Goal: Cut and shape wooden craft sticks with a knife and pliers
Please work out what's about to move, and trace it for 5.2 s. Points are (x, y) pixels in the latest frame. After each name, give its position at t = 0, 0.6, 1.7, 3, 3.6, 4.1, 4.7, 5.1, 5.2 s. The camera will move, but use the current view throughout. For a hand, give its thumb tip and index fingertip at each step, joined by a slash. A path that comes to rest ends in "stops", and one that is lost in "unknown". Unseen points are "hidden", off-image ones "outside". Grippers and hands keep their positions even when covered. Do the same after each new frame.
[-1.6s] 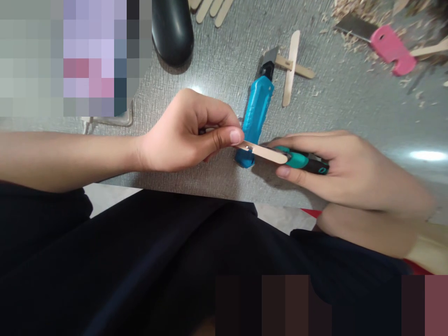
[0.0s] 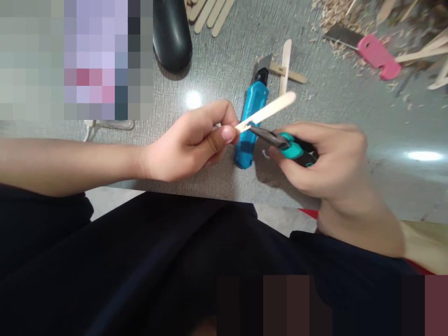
notched wooden craft stick: (249, 122) (247, 132) (248, 139) (244, 137) (247, 133) (246, 110) (251, 125) stops
teal and black needle-nose pliers: (290, 147) (293, 147) (291, 158) (291, 154) (289, 154) (296, 139) (294, 148) stops
left hand: (258, 141)/(224, 143) (272, 136)/(227, 142) (277, 142)/(227, 149) (263, 146)/(223, 149) (276, 139)/(226, 146) (254, 118)/(223, 135) (278, 133)/(226, 137) (275, 128)/(228, 141) (271, 129)/(228, 142)
right hand: (274, 150)/(272, 152) (269, 148)/(262, 146) (275, 163)/(266, 169) (269, 161)/(257, 159) (269, 159)/(264, 164) (283, 146)/(278, 141) (267, 154)/(259, 149) stops

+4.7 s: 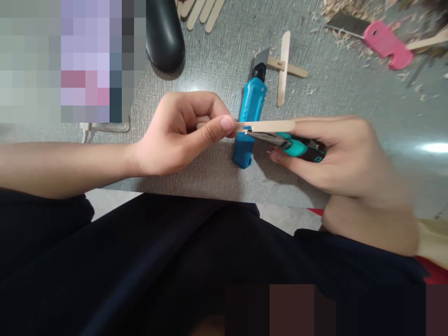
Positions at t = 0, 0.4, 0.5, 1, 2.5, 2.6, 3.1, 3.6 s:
notched wooden craft stick: (245, 126) (245, 127) (245, 126) (243, 139) (242, 139) (243, 139) (245, 122) (244, 131)
left hand: (270, 135)/(221, 137) (267, 130)/(223, 142) (263, 131)/(223, 143) (273, 145)/(226, 147) (264, 151)/(221, 145) (268, 148)/(223, 148) (280, 141)/(227, 155) (272, 140)/(229, 151)
right hand: (266, 154)/(257, 148) (267, 155)/(257, 149) (269, 153)/(258, 147) (269, 158)/(259, 155) (259, 163)/(258, 164) (255, 164)/(257, 166) (275, 147)/(275, 150) (267, 148)/(262, 149)

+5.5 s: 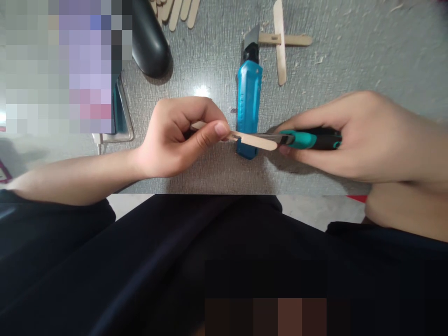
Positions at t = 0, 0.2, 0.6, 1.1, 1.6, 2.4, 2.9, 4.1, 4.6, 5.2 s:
notched wooden craft stick: (236, 136) (236, 130) (227, 120) (228, 117) (230, 121) (229, 125) (232, 111) (234, 140) (233, 142) (231, 133)
teal and black needle-nose pliers: hidden (299, 138) (291, 138) (293, 128) (294, 130) (293, 134) (288, 127) hidden hidden (298, 144)
left hand: (245, 133)/(219, 146) (235, 120)/(220, 143) (218, 108)/(213, 137) (234, 111)/(209, 136) (237, 116)/(215, 139) (249, 135)/(218, 140) (246, 116)/(214, 140) (256, 152)/(219, 146) (252, 145)/(217, 151) (259, 146)/(215, 143)

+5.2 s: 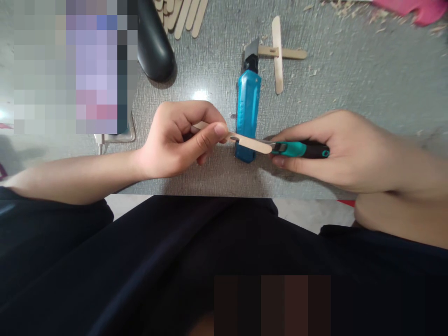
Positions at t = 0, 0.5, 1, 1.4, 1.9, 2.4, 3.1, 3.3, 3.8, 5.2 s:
notched wooden craft stick: (232, 137) (228, 117) (219, 114) (213, 97) (215, 99) (218, 110) (214, 90) (218, 96) (220, 102) (218, 103)
teal and black needle-nose pliers: (293, 149) (287, 138) (309, 97) (292, 109) (293, 106) (296, 107) (292, 109) (291, 108) (291, 106) (296, 102)
left hand: (258, 151)/(216, 146) (243, 111)/(213, 137) (220, 95)/(211, 127) (215, 87)/(208, 118) (216, 89)/(212, 116) (213, 112)/(222, 99) (209, 100)/(201, 94) (213, 109)/(207, 104) (222, 113)/(207, 111) (222, 102)/(206, 110)
right hand: (259, 162)/(260, 162) (270, 147)/(268, 151) (297, 110)/(305, 111) (279, 117)/(274, 115) (277, 116)/(273, 114) (286, 116)/(278, 99) (282, 116)/(271, 98) (283, 116)/(274, 98) (281, 115)/(274, 99) (279, 113)/(280, 95)

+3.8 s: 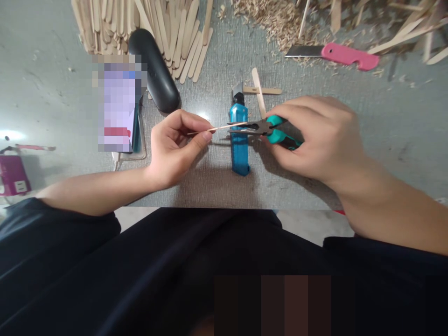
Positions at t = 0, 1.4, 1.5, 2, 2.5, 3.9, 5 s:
teal and black needle-nose pliers: (276, 129) (278, 127) (276, 129) (276, 133) (266, 137) (271, 138) (270, 145)
left hand: (218, 137)/(207, 135) (218, 129)/(206, 134) (218, 129)/(206, 136) (205, 129)/(207, 124) (216, 137)/(212, 126) (215, 138)/(216, 133) (220, 136)/(213, 130)
right hand: (269, 136)/(262, 124) (267, 134)/(266, 121) (265, 136)/(264, 123) (271, 139)/(272, 123) (270, 142)/(266, 125) (281, 138)/(278, 138) (284, 151)/(274, 140)

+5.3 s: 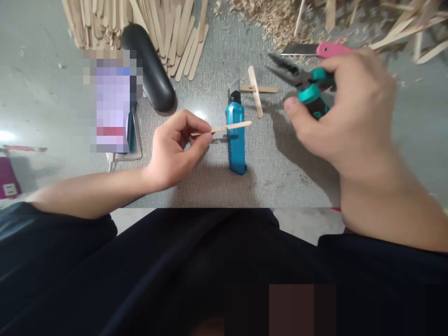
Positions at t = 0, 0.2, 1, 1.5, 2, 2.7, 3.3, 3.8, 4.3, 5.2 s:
notched wooden craft stick: (221, 128) (219, 130) (216, 128) (210, 121) (213, 129) (215, 136) (215, 138) (218, 144) (219, 151) (214, 151)
cross of joined craft sticks: (255, 90) (255, 90) (255, 90) (277, 97) (255, 132) (255, 135) (253, 140) (246, 144) (228, 154) (221, 155)
left hand: (214, 136)/(208, 136) (211, 138)/(205, 136) (212, 141)/(201, 136) (211, 129)/(200, 127) (212, 135)/(205, 132) (215, 140)/(205, 138) (218, 141)/(206, 140) (226, 148)/(215, 148) (228, 158)/(220, 156) (223, 158)/(217, 158)
right hand: (280, 111)/(300, 81) (284, 102)/(318, 72) (257, 87)/(253, 92) (268, 92)/(274, 109) (249, 128)/(256, 145) (257, 130)/(257, 148) (250, 137)/(256, 150) (235, 142)/(249, 151) (216, 153)/(224, 160) (209, 155)/(216, 160)

